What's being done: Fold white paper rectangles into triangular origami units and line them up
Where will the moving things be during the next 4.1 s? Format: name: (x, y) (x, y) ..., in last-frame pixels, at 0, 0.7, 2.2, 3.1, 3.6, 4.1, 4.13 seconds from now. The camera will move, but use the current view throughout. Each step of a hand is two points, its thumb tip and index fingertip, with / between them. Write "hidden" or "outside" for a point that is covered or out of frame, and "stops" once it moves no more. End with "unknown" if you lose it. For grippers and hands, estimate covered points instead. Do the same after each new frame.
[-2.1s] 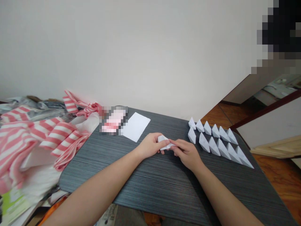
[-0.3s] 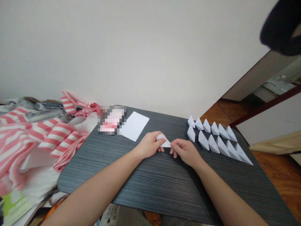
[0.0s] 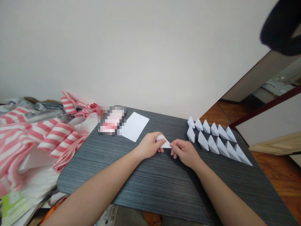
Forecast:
left hand: (167, 140)/(167, 142) (168, 143)/(168, 145) (167, 139)/(166, 143) (164, 134)/(163, 133) (171, 146)/(174, 141) stops
right hand: (172, 145)/(172, 151) (170, 148)/(171, 154) (170, 146)/(171, 149) (174, 144)/(170, 139) (176, 141)/(172, 139) (172, 144)/(170, 140) (172, 143)/(170, 140)

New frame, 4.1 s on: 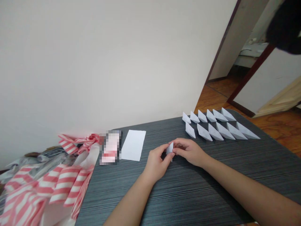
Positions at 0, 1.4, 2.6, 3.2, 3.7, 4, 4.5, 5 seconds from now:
left hand: (174, 154)/(174, 146) (171, 151)/(172, 156) (169, 153)/(172, 154) (175, 158)/(172, 144) (167, 147)/(171, 147) (171, 151)/(171, 150) (171, 151)/(170, 151) (170, 152)/(171, 155)
right hand: (173, 150)/(170, 148) (174, 148)/(170, 151) (175, 152)/(175, 155) (176, 144)/(177, 148) (176, 148)/(172, 141) (175, 149)/(171, 141) (174, 150)/(178, 155) (174, 149)/(178, 156)

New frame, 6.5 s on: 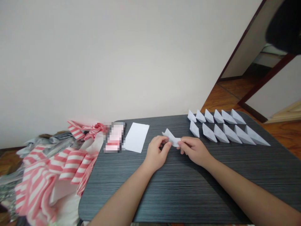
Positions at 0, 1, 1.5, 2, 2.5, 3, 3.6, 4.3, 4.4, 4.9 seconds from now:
left hand: (169, 144)/(170, 141) (171, 144)/(173, 147) (167, 140)/(172, 144) (167, 139)/(173, 142) (170, 145)/(169, 146) (167, 140)/(166, 140) (172, 145)/(171, 144) (172, 148)/(174, 150) stops
right hand: (179, 143)/(179, 149) (179, 145)/(175, 142) (179, 148)/(172, 145) (180, 145)/(174, 147) (182, 141)/(180, 147) (181, 141)/(177, 140) (179, 144)/(175, 139) (176, 147)/(178, 151) stops

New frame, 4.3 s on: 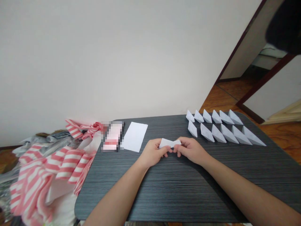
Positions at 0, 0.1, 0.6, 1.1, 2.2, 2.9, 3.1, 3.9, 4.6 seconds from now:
folded white paper triangle: (170, 143) (170, 143) (170, 144) (168, 141) (171, 137) (171, 143) (170, 143) (168, 142) (168, 142)
left hand: (170, 147)/(172, 149) (171, 147)/(173, 149) (171, 148)/(172, 150) (169, 145)/(171, 146) (166, 140)/(167, 143) (169, 145)/(167, 140) (171, 147)/(169, 143) (168, 144)/(169, 145) (169, 144)/(170, 147)
right hand: (174, 146)/(176, 151) (174, 147)/(174, 151) (173, 147)/(175, 152) (175, 142)/(177, 150) (178, 140)/(179, 146) (175, 144)/(178, 150) (175, 145)/(177, 150) (177, 142)/(176, 138) (178, 141)/(176, 141)

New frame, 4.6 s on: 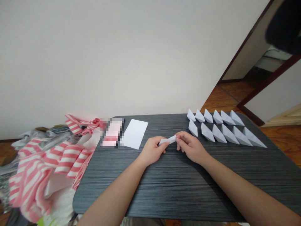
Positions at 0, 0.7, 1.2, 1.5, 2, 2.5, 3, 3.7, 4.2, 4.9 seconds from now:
left hand: (169, 142)/(170, 145) (169, 142)/(170, 146) (170, 143)/(170, 150) (170, 145)/(172, 147) (170, 144)/(171, 137) (168, 143)/(169, 143) (169, 144)/(170, 145) (169, 144)/(169, 145) (169, 143)/(169, 140) (169, 144)/(169, 147)
right hand: (178, 140)/(177, 140) (177, 140)/(173, 140) (177, 140)/(178, 148) (176, 142)/(178, 149) (176, 142)/(177, 149) (175, 143)/(172, 140) (175, 143)/(176, 149) (175, 143)/(176, 149) (176, 142)/(177, 148) (176, 141)/(176, 147)

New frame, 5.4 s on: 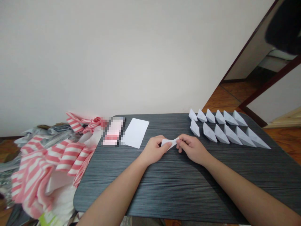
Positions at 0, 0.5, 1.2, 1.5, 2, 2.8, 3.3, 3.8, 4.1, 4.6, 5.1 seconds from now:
left hand: (172, 143)/(169, 151) (171, 143)/(169, 149) (171, 143)/(172, 147) (170, 142)/(171, 145) (167, 138)/(170, 137) (168, 143)/(168, 145) (171, 144)/(172, 146) (170, 142)/(176, 142) (170, 142)/(175, 141) (169, 141)/(173, 138) (168, 140)/(171, 137)
right hand: (178, 141)/(178, 146) (178, 141)/(178, 147) (178, 140)/(179, 146) (179, 138)/(180, 144) (178, 140)/(180, 146) (186, 135)/(179, 140) (180, 139)/(178, 146) (179, 140)/(177, 139) (179, 141)/(178, 140) (180, 141)/(177, 136) (180, 141)/(176, 139)

